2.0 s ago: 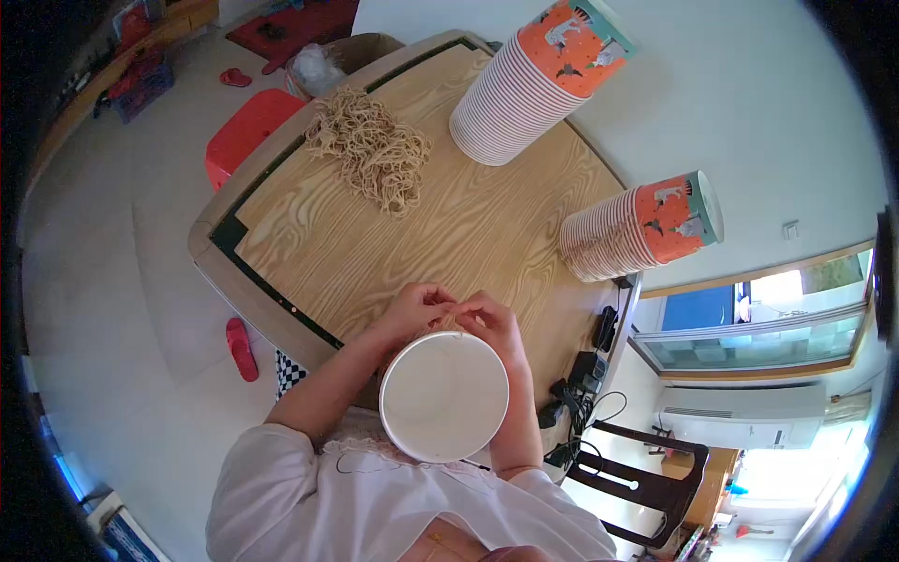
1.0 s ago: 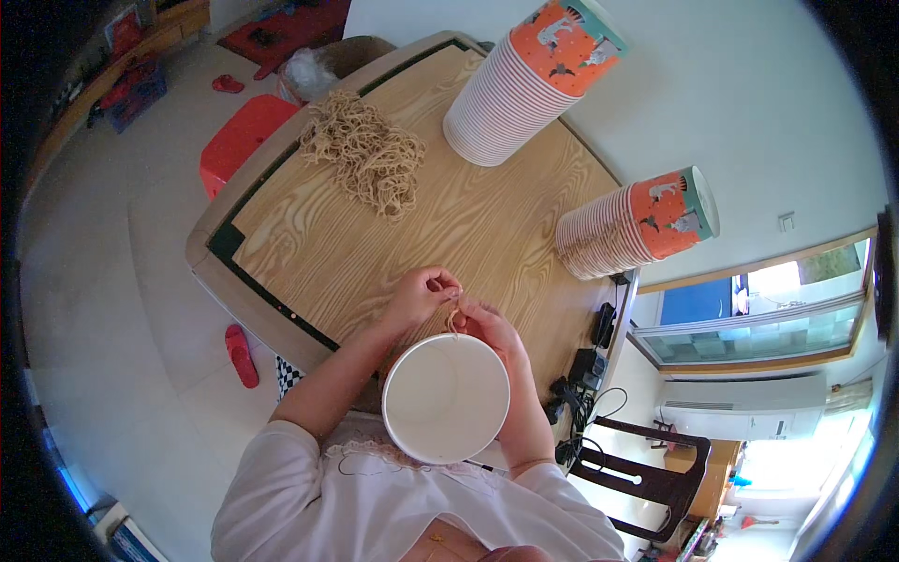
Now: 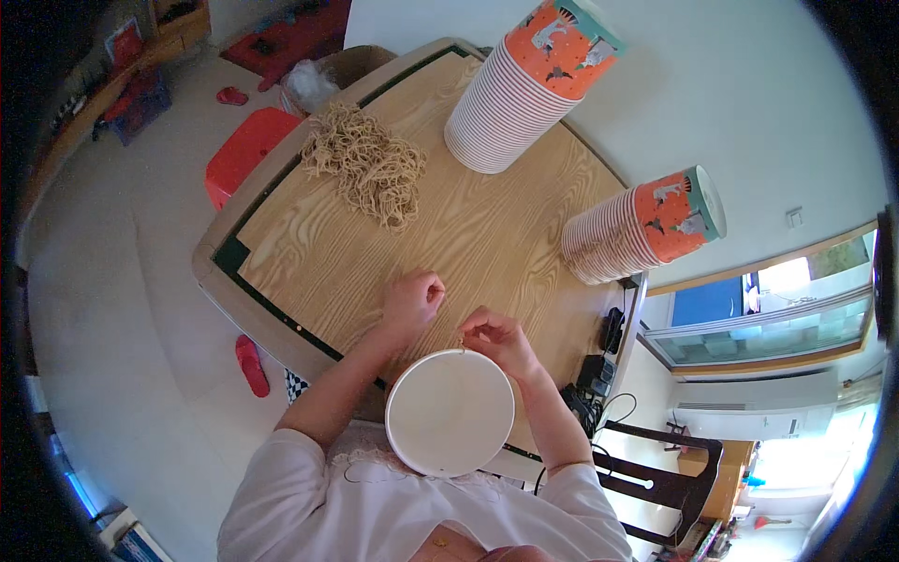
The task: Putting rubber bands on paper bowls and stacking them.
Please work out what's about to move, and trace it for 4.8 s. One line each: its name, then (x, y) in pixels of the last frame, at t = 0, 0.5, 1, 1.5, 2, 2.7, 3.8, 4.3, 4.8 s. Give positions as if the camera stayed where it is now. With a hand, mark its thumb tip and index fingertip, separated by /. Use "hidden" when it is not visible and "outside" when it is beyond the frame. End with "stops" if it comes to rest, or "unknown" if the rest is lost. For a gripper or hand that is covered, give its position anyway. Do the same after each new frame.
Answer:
orange patterned paper bowl: (449, 412) (449, 407) (449, 413) (458, 374) (468, 316) (445, 343) (433, 367) (432, 364) (418, 366)
tan rubber band string: (458, 334) (455, 331) (458, 343) (460, 305) (434, 314) (450, 360) (458, 379) (439, 373) (409, 367)
left hand: (442, 294)/(437, 293) (442, 294)/(438, 292) (440, 291)/(436, 292) (420, 268)/(423, 261) (390, 300)/(410, 272) (429, 325)/(424, 320) (448, 335)/(460, 307) (449, 326)/(452, 311) (433, 309)/(432, 304)
right hand: (465, 338)/(462, 329) (457, 337)/(456, 328) (467, 355)/(462, 350) (501, 338)/(494, 327) (470, 387)/(466, 373) (487, 324)/(491, 318) (470, 333)/(474, 329) (472, 329)/(475, 317) (462, 330)/(478, 314)

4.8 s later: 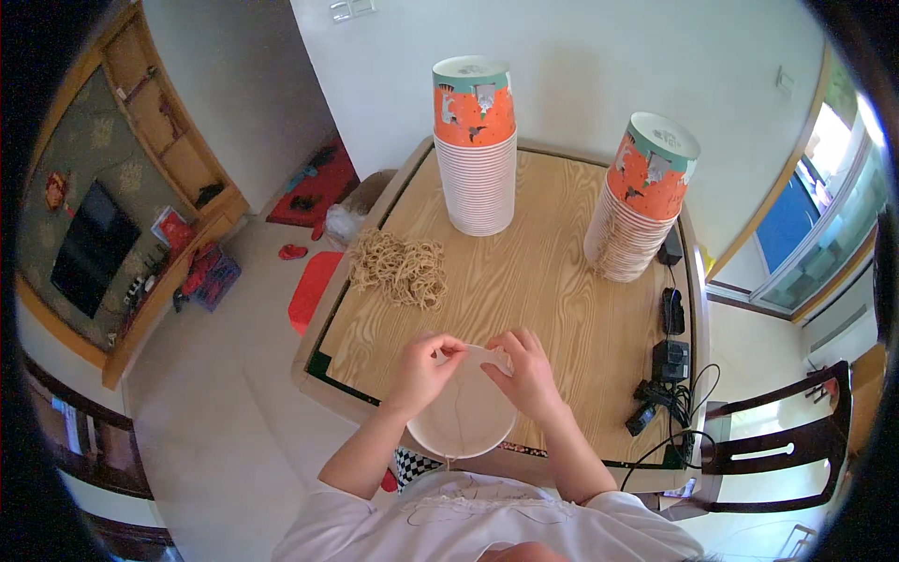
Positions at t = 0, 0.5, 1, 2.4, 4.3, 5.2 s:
orange patterned paper bowl: (462, 402) (463, 404) (460, 398) (465, 394) (468, 412) (505, 444)
tan rubber band string: (457, 405) (462, 406) (458, 405) (460, 403) (467, 422) (511, 427)
left hand: (462, 354)/(460, 350) (470, 369)/(466, 363) (464, 360)/(461, 357) (469, 355)/(466, 352) (471, 370)/(467, 361) (487, 375)/(485, 375)
right hand: (491, 363)/(496, 345) (487, 362)/(493, 359) (494, 358)/(494, 345) (490, 339)/(486, 344) (490, 361)/(491, 356) (506, 362)/(502, 359)

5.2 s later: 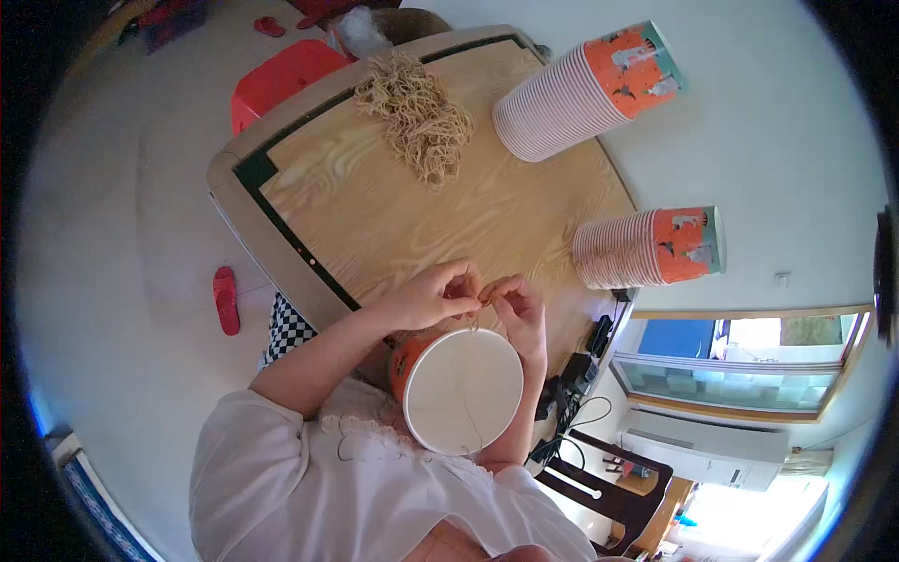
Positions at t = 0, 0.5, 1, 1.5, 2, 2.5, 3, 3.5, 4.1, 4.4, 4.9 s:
tan rubber band string: (471, 372) (473, 361) (463, 361) (443, 366) (441, 368) (441, 371) stops
left hand: (481, 308)/(476, 305) (452, 305)/(449, 298) (452, 313)/(451, 311) (468, 315)/(473, 310) (467, 317)/(468, 309) (467, 318)/(470, 310) (464, 320)/(465, 317) (474, 303)/(475, 313) (473, 316)/(480, 312) (474, 317)/(479, 313) (463, 309)/(468, 305)
right hand: (491, 300)/(492, 296) (485, 293)/(485, 293) (481, 296)/(481, 296) (482, 294)/(475, 293) (480, 305)/(475, 297) (480, 302)/(476, 310) (481, 311)/(477, 317) (497, 319)/(497, 314) (491, 318)/(495, 313) (487, 319)/(493, 312) (484, 332)/(474, 320)

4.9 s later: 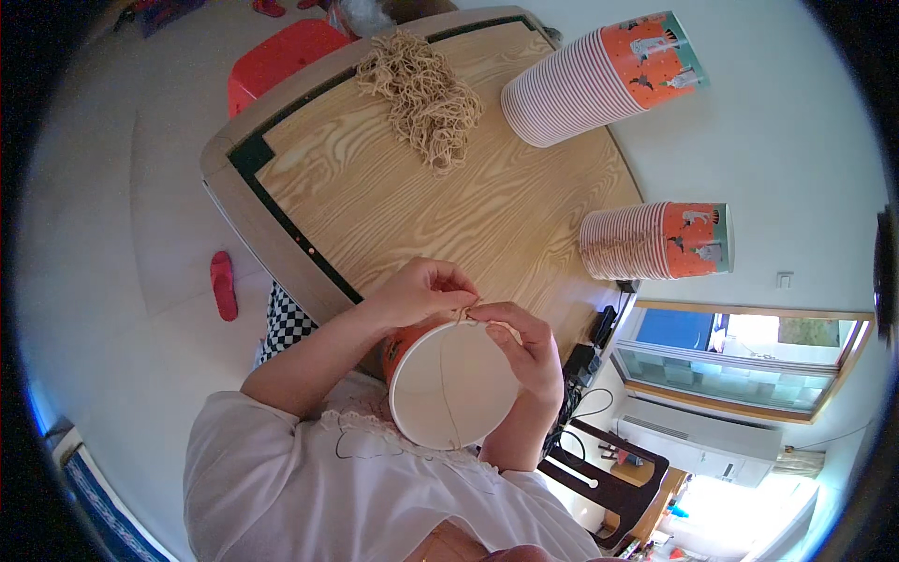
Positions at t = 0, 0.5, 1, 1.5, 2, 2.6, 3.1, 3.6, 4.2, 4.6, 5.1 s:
left hand: (469, 302)/(474, 297) (466, 300)/(471, 294) (468, 305)/(472, 300) (468, 307)/(470, 303) (462, 298)/(464, 298) (457, 298)/(458, 296) (452, 290)/(452, 288) (459, 310)/(463, 303) (448, 299)/(453, 293) (472, 313)/(477, 303) (459, 313)/(452, 304)
right hand: (491, 327)/(480, 314) (493, 315)/(487, 306) (483, 305)/(484, 298) (483, 307)/(486, 301) (478, 316)/(485, 305) (468, 311)/(483, 296) (476, 310)/(487, 300) stops

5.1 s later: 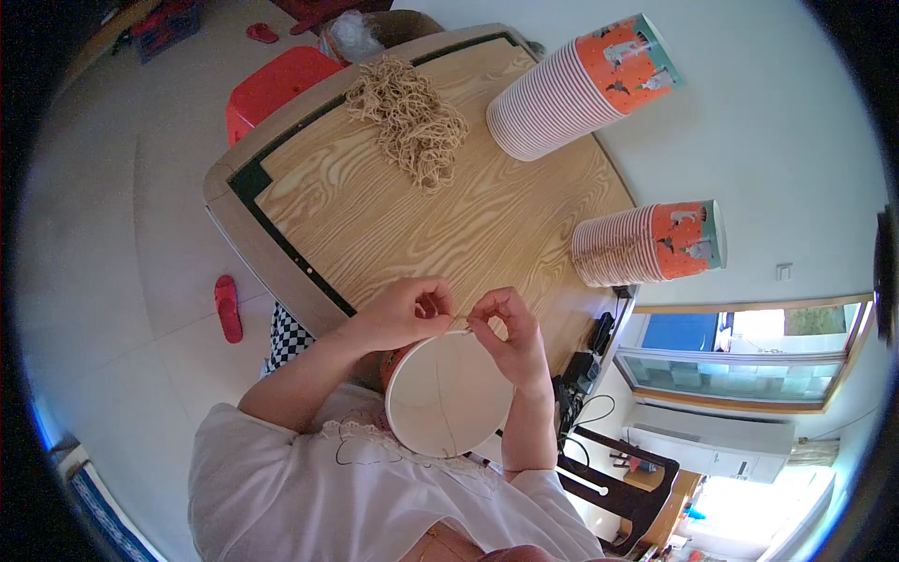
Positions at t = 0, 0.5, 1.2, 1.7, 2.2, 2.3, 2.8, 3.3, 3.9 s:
tan rubber band string: (437, 379) (439, 380) (439, 380) (445, 378) (447, 378) (445, 377) (473, 372) (495, 359) (496, 356)
left hand: (451, 324)/(444, 316) (449, 321)/(446, 315) (464, 323)/(457, 318) (459, 333)/(453, 325) (455, 319)/(452, 319) (453, 316)/(450, 316) (458, 319)/(455, 303) (476, 319)/(469, 310) (482, 305)/(480, 304)
right hand: (472, 322)/(480, 310) (475, 323)/(480, 311) (476, 321)/(480, 311) (479, 318)/(481, 306) (474, 317)/(472, 315) (470, 320)/(471, 318) (475, 330)/(487, 324) (494, 309)/(495, 303) (496, 307)/(498, 306)

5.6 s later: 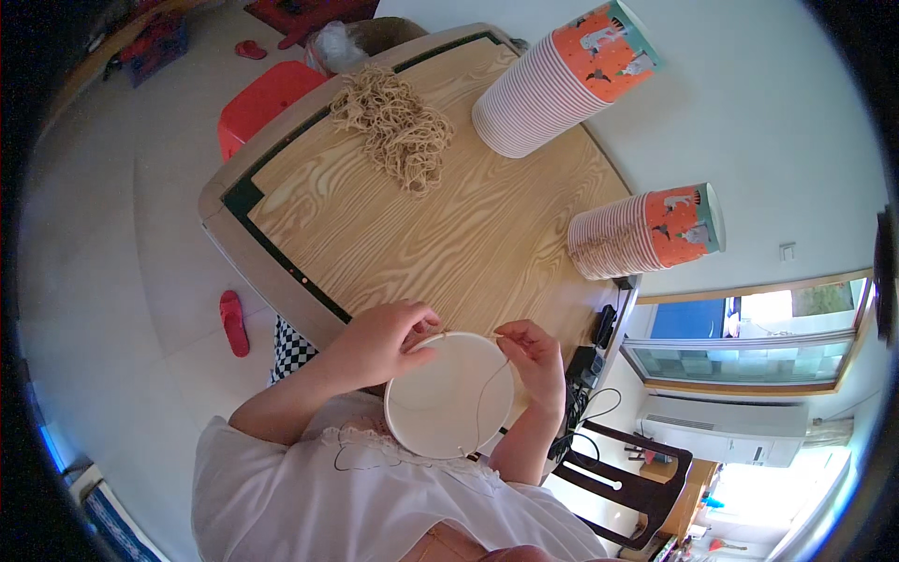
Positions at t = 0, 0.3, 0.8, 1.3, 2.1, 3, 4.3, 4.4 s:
orange patterned paper bowl: (448, 395) (437, 370) (501, 250) (732, 202) (688, 225) stops
tan rubber band string: (487, 382) (503, 352) (507, 277) (718, 252) hidden hidden hidden hidden
orange patterned paper bowl: (607, 52) (607, 52) (607, 52) (607, 52) (607, 52) (605, 50) (519, 242) (463, 282)
left hand: (435, 348)/(432, 325) (396, 324)/(384, 325) (452, 304)/(459, 259) (677, 192)/(697, 159) (642, 208)/(662, 191) (567, 133)/(578, 115) (431, 191)/(443, 162) (407, 248)/(425, 207)
right hand: (499, 341)/(498, 336) (498, 345)/(497, 331) (547, 290)/(543, 265) (740, 258)/(754, 239) (677, 272)/(697, 260) (647, 64)/(652, 57) (599, 239)/(597, 229) (539, 263)/(533, 254)

